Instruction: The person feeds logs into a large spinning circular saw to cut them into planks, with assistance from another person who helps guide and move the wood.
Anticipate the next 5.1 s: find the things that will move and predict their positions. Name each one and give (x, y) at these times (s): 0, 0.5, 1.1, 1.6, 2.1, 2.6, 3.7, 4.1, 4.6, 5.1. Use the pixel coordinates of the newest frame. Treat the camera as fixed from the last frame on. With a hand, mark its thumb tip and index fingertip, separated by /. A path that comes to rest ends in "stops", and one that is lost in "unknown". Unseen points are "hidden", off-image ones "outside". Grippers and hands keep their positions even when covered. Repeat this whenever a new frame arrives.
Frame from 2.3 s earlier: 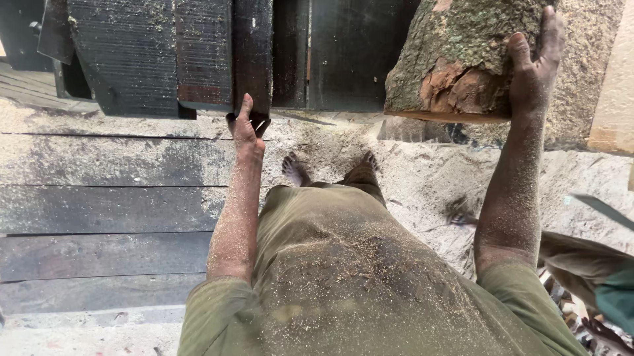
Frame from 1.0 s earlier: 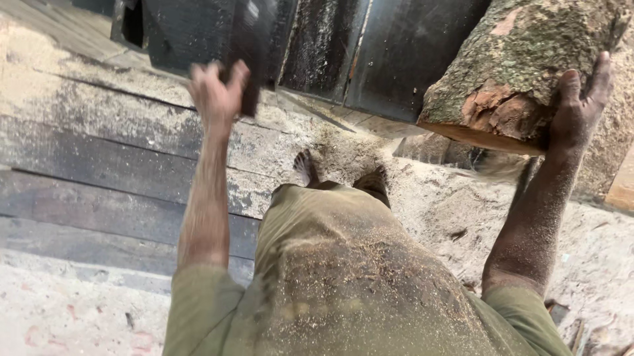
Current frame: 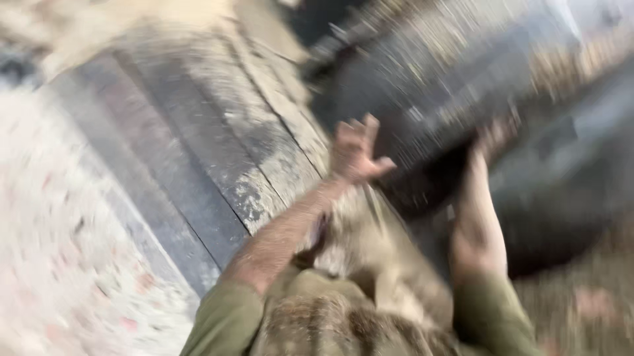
bark-covered log: (589, 302) (610, 298) outside outside outside outside outside outside outside outside
dark wooden guide beam: (485, 133) (492, 109) (462, 109) (380, 302) stops
left hand: (398, 165)/(376, 121) (424, 171)/(408, 123) (383, 157)/(345, 110) (441, 315)/(427, 268) outside outside outside/(374, 334) outside/(390, 340) outside/(393, 335) outside/(408, 343)
right hand: (498, 120)/(512, 106) (390, 209)/(384, 214) outside outside outside outside outside outside outside outside

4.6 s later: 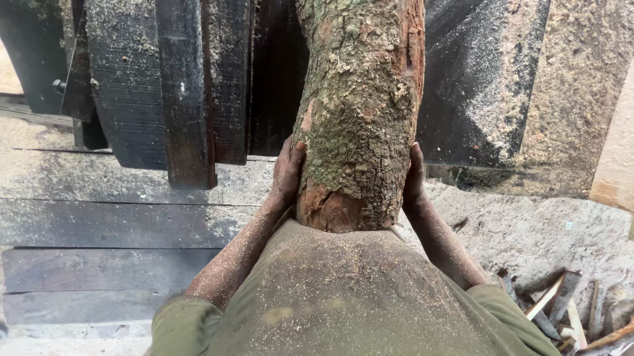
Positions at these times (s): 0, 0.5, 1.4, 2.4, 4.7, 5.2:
bark-covered log: (361, 109) (362, 95) (368, 43) (349, 64) hidden hidden
left hand: (301, 142)/(297, 132) (291, 124)/(306, 122) (292, 69)/(312, 71) (285, 89)/(283, 82) (210, 66)/(155, 39) (212, 64)/(159, 36)
right hand: (418, 145)/(405, 140) (421, 130)/(389, 122) (427, 70)/(394, 63) (396, 78)/(399, 56) unknown

